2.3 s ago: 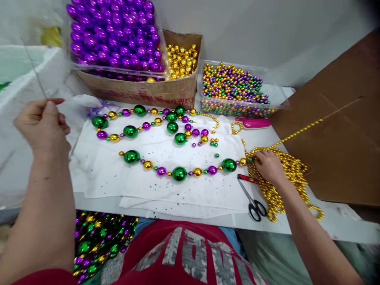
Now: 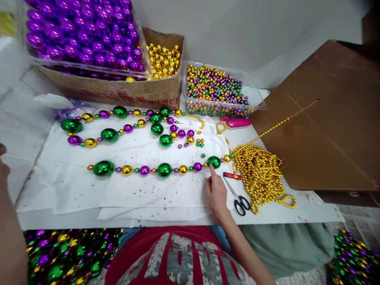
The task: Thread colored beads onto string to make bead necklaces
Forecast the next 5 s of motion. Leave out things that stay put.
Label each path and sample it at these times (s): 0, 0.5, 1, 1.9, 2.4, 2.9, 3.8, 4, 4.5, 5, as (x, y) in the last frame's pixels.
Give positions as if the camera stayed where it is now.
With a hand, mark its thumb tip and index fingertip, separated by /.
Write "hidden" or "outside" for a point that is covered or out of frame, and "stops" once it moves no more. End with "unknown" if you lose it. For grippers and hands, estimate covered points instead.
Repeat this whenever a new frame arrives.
long beading needle: hidden outside outside hidden hidden (52, 65) (68, 9) (111, 29) (235, 122) (262, 117)
partly strung bead necklace: (164, 169) (164, 169) (164, 169) (164, 169) (164, 169) (164, 169) (157, 178) (156, 179) (166, 187) (167, 185)
right hand: (209, 180)/(210, 166) (190, 186)/(186, 175) (151, 197)/(150, 178) (202, 140)/(200, 143) (201, 132)/(199, 128) (205, 89)/(200, 85) (108, 127)/(114, 126) (135, 123)/(138, 130) (222, 135)/(216, 136) (235, 150)/(231, 146)

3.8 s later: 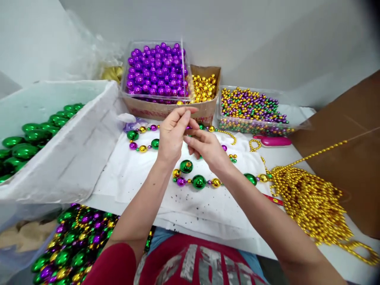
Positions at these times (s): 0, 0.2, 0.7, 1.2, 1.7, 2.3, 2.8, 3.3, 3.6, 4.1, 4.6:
long beading needle: (183, 73) (202, 79) (284, 138) (313, 135) (250, 158) (253, 158) (230, 181) (227, 181) (226, 181) (230, 173) (257, 149)
partly strung bead necklace: (199, 182) (199, 183) (201, 194) stops
medium purple bead: hidden hidden hidden hidden (218, 141) (216, 139) (210, 155) (211, 157) (217, 161) (195, 149) (191, 148)
left hand: (189, 113)/(196, 112) (208, 118)/(213, 119) (215, 180)/(215, 178) (204, 181)/(201, 180) (219, 146)/(219, 145) (219, 143)/(219, 137) (209, 153)/(210, 151) (210, 156)/(210, 152) (217, 161)/(216, 152) (193, 145)/(195, 146) (188, 148)/(190, 145)
right hand: (182, 136)/(182, 136) (201, 135)/(199, 139) (270, 149)/(262, 150) (281, 166)/(275, 162) (253, 176)/(247, 170) (258, 183)/(252, 177) (246, 201)/(238, 195) (243, 203)/(235, 197) (242, 203)/(234, 197) (248, 204)/(241, 196) (263, 185)/(260, 174)

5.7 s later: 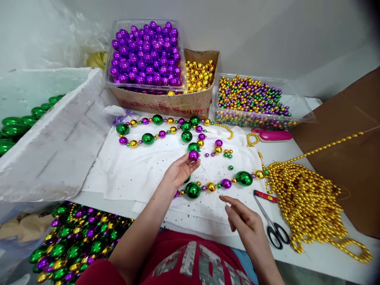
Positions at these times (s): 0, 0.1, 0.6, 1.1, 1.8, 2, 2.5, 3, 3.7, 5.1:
long beading needle: (210, 179) (210, 179) (210, 180) (212, 178) (239, 174) (242, 174) (227, 176) (225, 177) (226, 176) (236, 172)
medium purple bead: (194, 156) (194, 156) (199, 159) (204, 164) (241, 185) (244, 186) (234, 190) (232, 192) (234, 192) (240, 191)
small green bead: (230, 167) (230, 167) (230, 167) (230, 167) (230, 167) (226, 164) (217, 156) (215, 159) (214, 155) (234, 173)
left hand: (189, 155)/(192, 153) (189, 155)/(192, 153) (196, 159)/(199, 154) (202, 162)/(205, 157) (230, 167)/(233, 166) (237, 170)/(238, 166) (217, 154)/(220, 152) (216, 157)/(219, 156) (215, 153)/(217, 153) (223, 150)/(224, 154)
right hand: (227, 207)/(222, 197) (227, 206)/(222, 197) (223, 202)/(218, 196) (224, 204)/(219, 196) (243, 195)/(241, 195) (247, 197)/(244, 197) (240, 201)/(235, 201) (237, 201)/(234, 203) (240, 202)/(236, 203) (241, 197)/(239, 199)

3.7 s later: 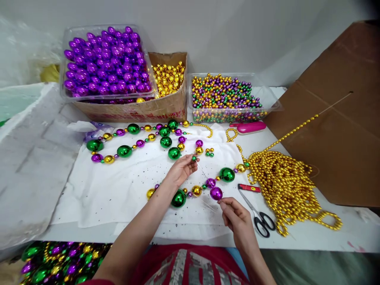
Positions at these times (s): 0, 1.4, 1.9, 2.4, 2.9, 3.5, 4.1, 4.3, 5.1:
long beading needle: (207, 178) (216, 173) (216, 177) (209, 180) (203, 183) (203, 183) (205, 182) (207, 181) (213, 182)
small green bead: (194, 158) (216, 173) (217, 180) (213, 185) (206, 187) (206, 188) (206, 184) (207, 182) (214, 185)
medium gold bead: (199, 150) (199, 150) (201, 149) (191, 159) (192, 159) (192, 160) (199, 166) (204, 171) (211, 176)
left hand: (193, 156)/(195, 157) (199, 152)/(202, 156) (201, 147)/(202, 146) (189, 157)/(193, 153) (188, 159)/(191, 157) (189, 160)/(190, 158) (199, 169)/(199, 163) (205, 175)/(205, 168) (198, 154)/(202, 151)
right hand: (222, 203)/(219, 204) (222, 198)/(222, 200) (225, 200)/(223, 199) (221, 208)/(219, 206) (216, 210)/(215, 209) (217, 210)/(215, 209) (214, 206)/(213, 207) (214, 205)/(215, 206) (221, 206)/(220, 207)

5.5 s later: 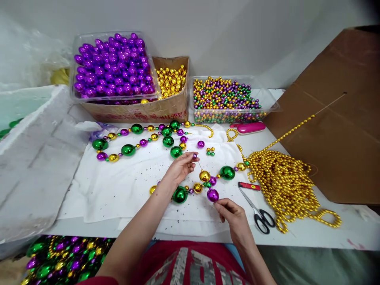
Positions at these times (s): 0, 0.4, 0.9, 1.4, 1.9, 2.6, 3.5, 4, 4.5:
long beading needle: (206, 180) (205, 181) (204, 180) (198, 173) (207, 161) (219, 58) (263, 133) (252, 132) (213, 146)
medium purple bead: (213, 195) (211, 196) (210, 193) (204, 188) (202, 200) (176, 174) hidden hidden hidden
small green bead: (208, 185) (207, 186) (206, 183) (200, 179) hidden hidden hidden hidden (166, 180)
medium gold bead: (204, 177) (203, 177) (202, 174) (196, 170) (205, 189) (188, 169) hidden hidden (175, 179)
small purple bead: (195, 157) (194, 158) (198, 165) (193, 162) (204, 183) (192, 165) (184, 171) (181, 173) (183, 175)
left hand: (194, 156)/(197, 154) (193, 158)/(196, 153) (198, 164)/(198, 161) (193, 157)/(192, 158) (209, 159)/(208, 161) (194, 176)/(198, 152) (193, 176)/(192, 179) (184, 173)/(183, 169) (181, 157)/(178, 146)
right hand: (216, 204)/(216, 207) (215, 205)/(216, 207) (214, 202)/(214, 205) (212, 198)/(212, 192) (209, 176)/(204, 172) (211, 131)/(207, 139) (240, 153)/(240, 153) (245, 148)/(243, 147) (214, 167)/(214, 160)

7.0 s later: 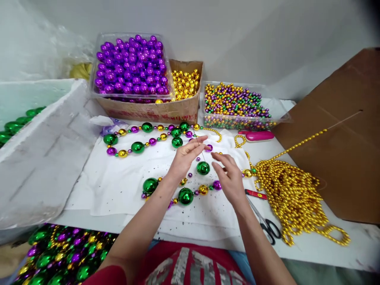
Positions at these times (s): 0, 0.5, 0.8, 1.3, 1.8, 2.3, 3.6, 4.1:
long beading needle: (199, 146) (255, 135) (263, 134) (255, 149) (216, 167) (211, 178) (218, 167) (222, 172)
large green bead: (203, 168) (208, 172) (208, 178) stops
small gold bead: hidden hidden hidden hidden (196, 151) (196, 157) (223, 182) (226, 184)
right hand: (214, 164)/(209, 156) (246, 152)/(241, 151) (252, 152)/(247, 150) (253, 173)/(248, 164) (231, 190)/(225, 187) (225, 198)/(220, 194) (225, 188)/(224, 189) (229, 190)/(228, 191)

